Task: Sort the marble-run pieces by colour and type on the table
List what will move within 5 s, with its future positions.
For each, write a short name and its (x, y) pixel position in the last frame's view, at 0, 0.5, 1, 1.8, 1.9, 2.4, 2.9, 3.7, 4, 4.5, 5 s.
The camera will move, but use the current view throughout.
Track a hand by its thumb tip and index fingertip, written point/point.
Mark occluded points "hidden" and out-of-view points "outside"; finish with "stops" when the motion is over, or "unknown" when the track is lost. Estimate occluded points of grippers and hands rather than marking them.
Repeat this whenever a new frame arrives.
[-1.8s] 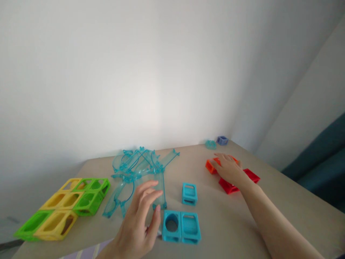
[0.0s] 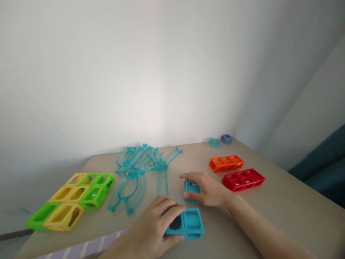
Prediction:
turquoise cube with round hole: (175, 223) (166, 207) (155, 197) (154, 198) (154, 202) (152, 202) (155, 204) (156, 193) (156, 185) (161, 187) (161, 192)
turquoise cube: (194, 222) (182, 195) (171, 185) (172, 193) (172, 199) (170, 197) (173, 203) (181, 178) (179, 182) (178, 186) (180, 191)
turquoise cube: (191, 189) (193, 184) (190, 180) (187, 187) (188, 187) (188, 194) (193, 201) (198, 178) (197, 181) (197, 184) (198, 188)
left hand: (181, 237)/(188, 209) (170, 202)/(170, 188) (159, 185)/(159, 183) (167, 197)/(164, 185) (167, 197)/(165, 187) (161, 189)/(162, 188) (164, 192)/(164, 190) (150, 184)/(152, 184) (155, 187)/(153, 186) (165, 194)/(155, 186) (167, 200)/(160, 184)
right hand: (185, 196)/(180, 177) (192, 195)/(183, 174) (187, 181)/(184, 172) (187, 196)/(183, 175) (188, 195)/(183, 177) (191, 201)/(182, 185) (186, 222)/(178, 188) (188, 187)/(191, 170) (187, 190)/(189, 173) (187, 198)/(188, 175) (190, 205)/(188, 179)

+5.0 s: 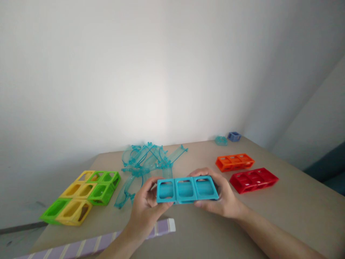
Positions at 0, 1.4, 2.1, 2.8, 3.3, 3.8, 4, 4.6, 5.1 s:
turquoise cube with round hole: (167, 191) (206, 231) (267, 219) (266, 217) (259, 210) (269, 206) stops
turquoise cube: (185, 190) (229, 234) (315, 238) (294, 226) (283, 220) (287, 207) stops
left hand: (172, 200)/(165, 183) (179, 231)/(176, 191) (170, 207)/(172, 185) stops
right hand: (196, 205)/(194, 178) (236, 232)/(205, 207) (263, 195)/(248, 178) (270, 192)/(265, 172) (261, 186)/(254, 170) (237, 170)/(229, 160) (238, 169)/(231, 158) (240, 168)/(232, 156) (240, 167)/(233, 156)

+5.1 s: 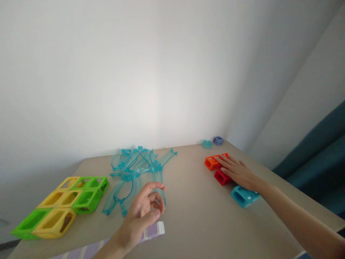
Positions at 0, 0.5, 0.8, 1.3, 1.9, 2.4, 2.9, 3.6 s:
slab of yellow and green cubes: (61, 204) (61, 204) (61, 204) (61, 204) (67, 204) (93, 201) (135, 197) (150, 196)
green cube: (98, 183) (98, 183) (98, 183) (98, 182) (98, 180) (101, 179) (107, 176) (128, 178)
green cube: (84, 183) (84, 183) (84, 183) hidden hidden hidden (132, 168) (147, 174)
left hand: (160, 209)/(162, 187) (160, 209)/(162, 187) (159, 207)/(160, 185) (113, 171)/(102, 161) (101, 185)/(90, 176) unknown
right hand: (222, 168)/(217, 158) (224, 167)/(218, 158) (210, 172)/(204, 164) (160, 220)/(152, 218) (153, 235)/(143, 220) (155, 222)/(145, 207) (174, 204)/(157, 185) (173, 201)/(164, 175)

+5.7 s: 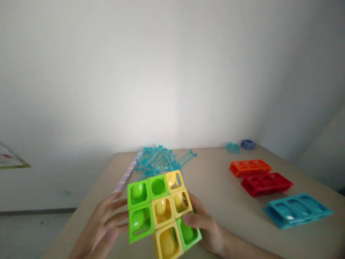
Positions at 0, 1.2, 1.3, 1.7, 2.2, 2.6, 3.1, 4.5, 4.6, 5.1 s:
slab of yellow and green cubes: (163, 212) (172, 230) (174, 230) (173, 233) (179, 241) (184, 235) (183, 227) (191, 231) stops
green cube: (139, 194) (160, 205) (161, 205) (159, 211) (159, 222) (163, 217) (164, 207) (173, 230) stops
green cube: (158, 187) (176, 209) (177, 208) (175, 211) (178, 219) (181, 212) (181, 204) (187, 204) (185, 201) (188, 205)
left hand: (111, 219)/(115, 194) (165, 198)/(165, 199) (165, 195)/(165, 201) (163, 193)/(163, 203) (172, 210)/(173, 209) (168, 204)/(171, 203) (164, 194)/(170, 197) (172, 220)/(185, 215) (171, 217)/(184, 214) (171, 215)/(182, 213)
right hand: (188, 222)/(170, 192) (180, 201)/(172, 198) (181, 210)/(174, 205) (180, 203)/(175, 207) (180, 200)/(176, 206) (185, 195)/(179, 196) (187, 194)/(178, 193) (194, 202)/(193, 201) (196, 202)/(193, 201) (188, 200)/(188, 202)

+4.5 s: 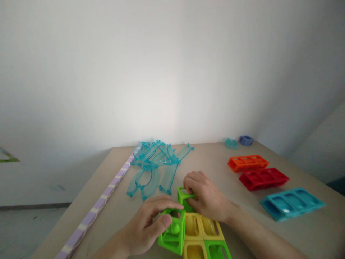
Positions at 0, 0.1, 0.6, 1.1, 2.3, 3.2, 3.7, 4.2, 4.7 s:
slab of yellow and green cubes: (193, 227) (193, 227) (193, 227) (191, 228) (188, 236) stops
green cube: (172, 226) (172, 225) (171, 224) (171, 224) (164, 190) (145, 184) (150, 187) (159, 180) (159, 184)
green cube: (185, 199) (184, 196) (187, 200) (184, 199) (183, 203) (168, 191) (173, 197) (184, 185) (185, 187)
left hand: (172, 216)/(184, 210) (171, 213)/(183, 209) (171, 211)/(182, 208) (172, 209)/(183, 208) (156, 176)/(167, 180) (140, 170)/(157, 172) (149, 175)/(161, 175) (156, 175)/(158, 174) unknown
right hand: (193, 196)/(192, 196) (195, 197)/(193, 196) (187, 194)/(187, 197) (187, 197)/(185, 200) (186, 196)/(178, 197) (179, 196)/(176, 182) (179, 209)/(174, 187) (188, 181)/(182, 175) (188, 183)/(184, 174)

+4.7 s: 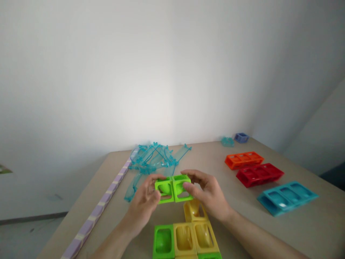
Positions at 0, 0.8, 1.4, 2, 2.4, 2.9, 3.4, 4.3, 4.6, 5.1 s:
green cube: (156, 187) (157, 193) (148, 191) (148, 197) (138, 199) (136, 197) (145, 197) (172, 184) (177, 186) (186, 172)
green cube: (182, 188) (175, 189) (166, 185) (166, 186) (153, 185) (150, 183) (159, 186) (186, 177) (192, 180) (199, 170)
right hand: (184, 184)/(181, 175) (179, 197)/(179, 176) (182, 196)/(178, 177) (195, 188)/(189, 181) (190, 184)/(186, 183) (192, 194)/(187, 193) (195, 199)/(189, 194) (200, 194)/(192, 184) (195, 190)/(192, 184) (197, 175)/(196, 168)

